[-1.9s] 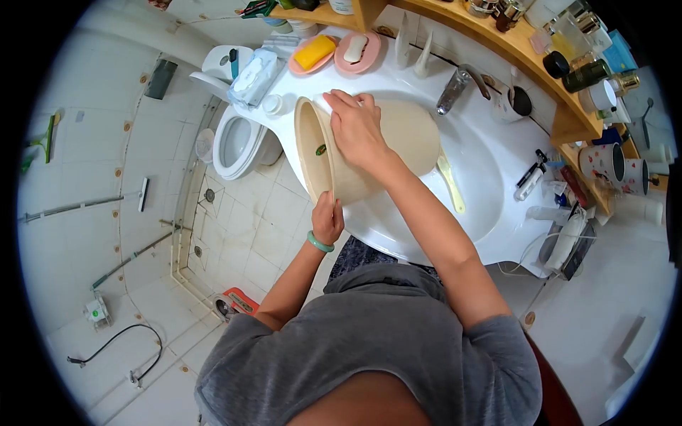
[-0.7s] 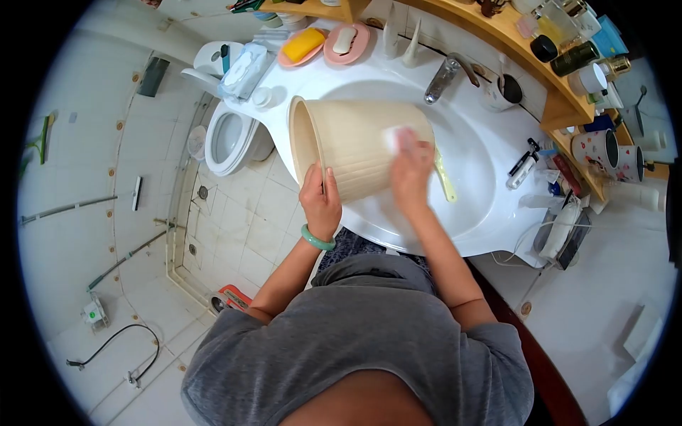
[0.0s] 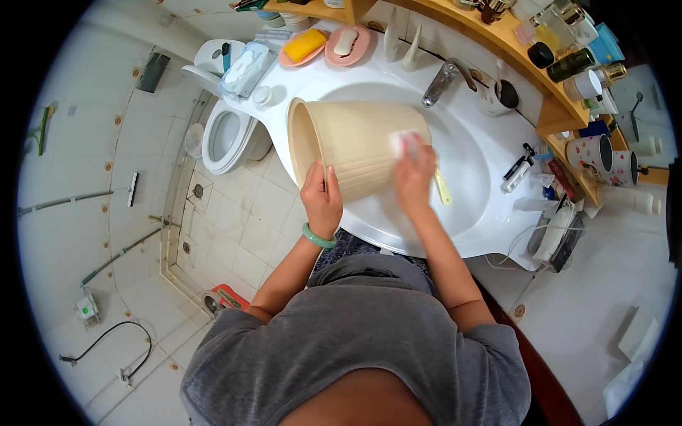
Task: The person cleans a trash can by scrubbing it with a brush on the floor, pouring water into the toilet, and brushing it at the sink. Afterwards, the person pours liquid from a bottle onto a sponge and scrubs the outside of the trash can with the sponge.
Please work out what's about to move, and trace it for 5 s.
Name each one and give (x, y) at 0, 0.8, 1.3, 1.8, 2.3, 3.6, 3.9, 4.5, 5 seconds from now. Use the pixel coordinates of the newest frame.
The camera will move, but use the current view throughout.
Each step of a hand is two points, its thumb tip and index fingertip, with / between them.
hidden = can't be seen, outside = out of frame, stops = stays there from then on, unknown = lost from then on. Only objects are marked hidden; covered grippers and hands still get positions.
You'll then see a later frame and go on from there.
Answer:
beige plastic trash can: (357, 146) (362, 149) (370, 150) (370, 152) (365, 156) (357, 148) (360, 147) stops
white sponge: (405, 144) (355, 141) (362, 144) (362, 144) (362, 144) (348, 163) (339, 167) (334, 131) (333, 147)
left hand: (330, 169)/(330, 156) (335, 165)/(336, 152) (333, 160)/(333, 169) (331, 162)/(333, 159) (330, 159)/(330, 150) (329, 187)/(328, 171) (326, 183)/(326, 166) (323, 185)/(322, 167) (320, 176)/(322, 167)
right hand: (395, 162)/(396, 140) (352, 170)/(363, 126) (458, 200)/(478, 182) (572, 257)/(575, 254) (422, 180)/(436, 152) (348, 181)/(336, 162) (351, 177)/(337, 155) (350, 148)/(328, 127) (338, 170)/(326, 145)

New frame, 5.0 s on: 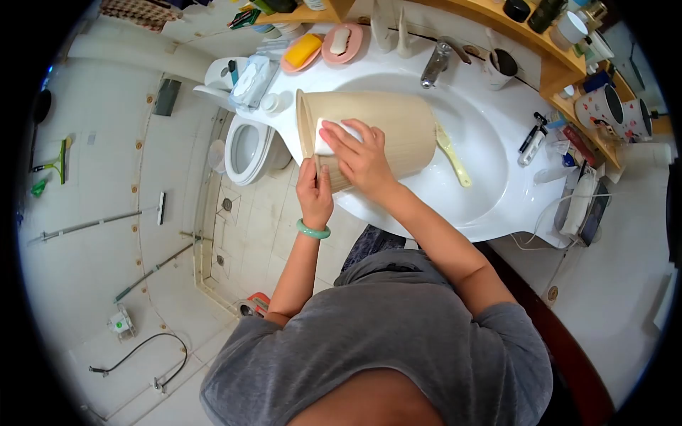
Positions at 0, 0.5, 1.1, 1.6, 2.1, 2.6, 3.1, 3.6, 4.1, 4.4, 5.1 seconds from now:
beige plastic trash can: (365, 135) (371, 138) (366, 141) (370, 140) (371, 145) (370, 147) (374, 145) (369, 147) (371, 147) stops
white sponge: (335, 137) (357, 144) (423, 125) (363, 133) (423, 124) (402, 132) (359, 148) (426, 137) (412, 140) (437, 142) (425, 142)
left hand: (326, 167)/(328, 158) (336, 165)/(336, 153) (345, 170)/(343, 156) (347, 173)/(340, 154) (352, 182)/(346, 162) (359, 192)/(354, 173) (357, 197)/(354, 181) (356, 196)/(353, 183) (354, 192)/(348, 173) (352, 185)/(346, 168) (351, 178)/(344, 161)
right hand: (342, 159)/(325, 135) (365, 162)/(358, 143) (416, 137)/(424, 118) (378, 147)/(374, 125) (419, 137)/(422, 120) (399, 150)/(401, 133) (365, 167)/(363, 147) (413, 152)/(415, 133) (410, 160)/(410, 136) (428, 159)/(429, 137) (422, 159)/(420, 136)

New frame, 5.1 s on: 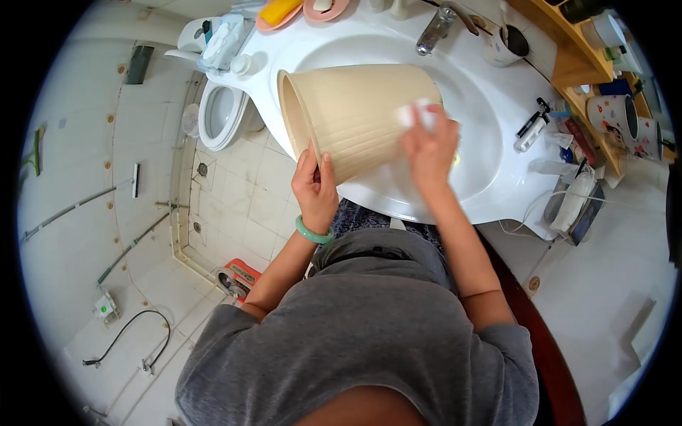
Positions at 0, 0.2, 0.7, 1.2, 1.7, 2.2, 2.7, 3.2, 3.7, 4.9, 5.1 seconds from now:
beige plastic trash can: (357, 118) (359, 118) (363, 121) (356, 116) (350, 109) (348, 108) (348, 108) (341, 98) (351, 108) (354, 119) (354, 122)
white sponge: (417, 115) (378, 130) (335, 128) (329, 117) (301, 91) (317, 103) (332, 133) (314, 65) (318, 83) (381, 111) (396, 101)
left hand: (328, 155)/(320, 134) (327, 153)/(320, 132) (319, 158)/(316, 135) (314, 150)/(304, 127) (309, 154)/(309, 152) (305, 143)/(306, 145) (310, 146)/(310, 131) (301, 137)/(300, 134) (290, 133)/(295, 128) (297, 150)/(301, 158) (303, 155)/(306, 164)
right hand: (411, 134)/(411, 109) (375, 155)/(371, 127) (338, 151)/(317, 125) (339, 144)/(320, 117) (308, 113)/(291, 87) (327, 133)/(308, 105) (344, 152)/(322, 130) (320, 94)/(306, 66) (326, 116)/(306, 93) (378, 135)/(375, 110) (382, 120)/(389, 94)

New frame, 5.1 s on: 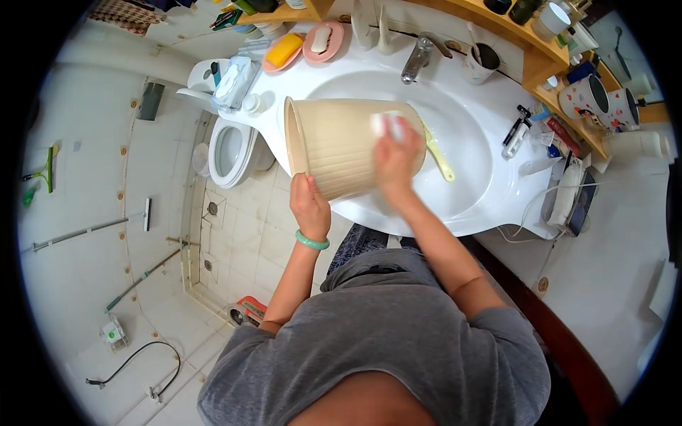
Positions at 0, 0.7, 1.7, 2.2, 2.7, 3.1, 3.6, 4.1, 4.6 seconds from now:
white sponge: (387, 126) (371, 124) (405, 112) (417, 129) (385, 132) (409, 131) (370, 128) (337, 139) (342, 148)
left hand: (311, 176)/(314, 185) (315, 178)/(317, 186) (318, 188)/(321, 191) (322, 189)/(323, 191) (323, 193)/(325, 193) (325, 190)/(326, 194) (324, 169)/(325, 181) (321, 159)/(326, 173) (318, 158)/(323, 172)
right hand: (377, 143)/(380, 120) (368, 145)/(368, 121) (405, 127)/(405, 107) (412, 144)/(412, 126) (377, 150)/(379, 131) (396, 147)/(397, 131) (364, 149)/(363, 124) (344, 162)/(331, 135) (343, 173)/(326, 149)

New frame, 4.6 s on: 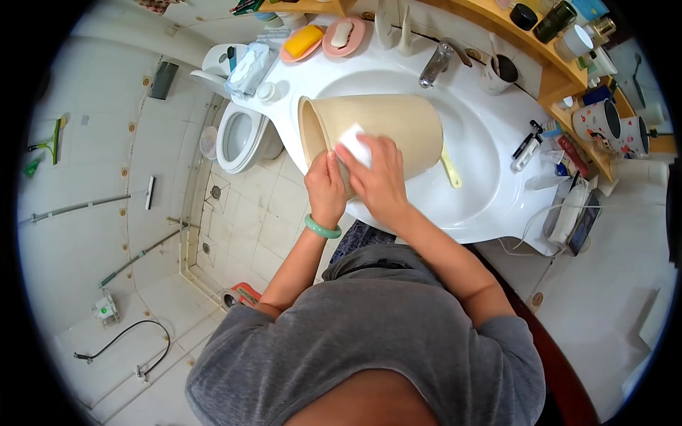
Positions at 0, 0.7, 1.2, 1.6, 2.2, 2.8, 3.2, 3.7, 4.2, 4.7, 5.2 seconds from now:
beige plastic trash can: (369, 141) (372, 140) (372, 142) (372, 141) (375, 141) (368, 142) (361, 135) (359, 126) (378, 139) (377, 135) (399, 141)
white sponge: (356, 146) (440, 136) (416, 146) (430, 146) (403, 145) (413, 126) (402, 103) (398, 92) (349, 102) (350, 97) (363, 127)
left hand: (331, 153)/(334, 167) (334, 149)/(336, 167) (333, 149)/(334, 166) (339, 152)/(340, 170) (338, 153)/(338, 172) (333, 141)/(333, 158) (343, 186)/(329, 177) (327, 175)/(323, 171) (326, 157)/(327, 163) (331, 153)/(333, 156) (338, 150)/(340, 155)
right hand: (354, 170)/(340, 145) (431, 152)/(434, 132) (401, 164)/(402, 142) (417, 165)/(419, 143) (398, 164)/(394, 144) (405, 141)/(407, 119) (395, 116)/(398, 97) (391, 103)/(395, 86) (342, 120)/(343, 96) (350, 122)/(348, 94) (366, 150)/(358, 124)

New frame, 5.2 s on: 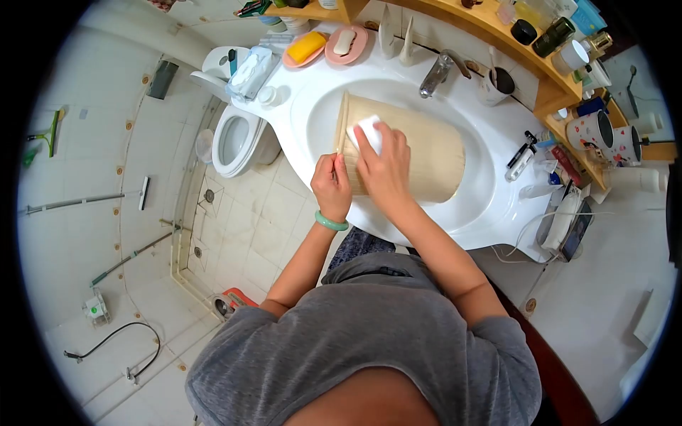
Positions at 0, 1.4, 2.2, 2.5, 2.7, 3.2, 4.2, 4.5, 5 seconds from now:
white sponge: (365, 134) (407, 119) (414, 160) (381, 146) (412, 158) (388, 146) (397, 144) (397, 144) (393, 133)
left hand: (340, 156)/(341, 161) (346, 136)/(344, 145) (349, 138)/(349, 146) (347, 139)/(348, 147) (347, 141)/(348, 149) (349, 144)/(353, 147) (348, 141)/(349, 151) (349, 140)/(351, 150) (349, 138)/(352, 141)
right hand: (367, 157)/(361, 131) (408, 139)/(393, 121) (417, 184)/(395, 162) (392, 172)/(368, 152) (417, 184)/(394, 163) (398, 168)/(386, 137) (573, 244)/(589, 242) (446, 181)/(452, 164) (383, 150)/(381, 123)

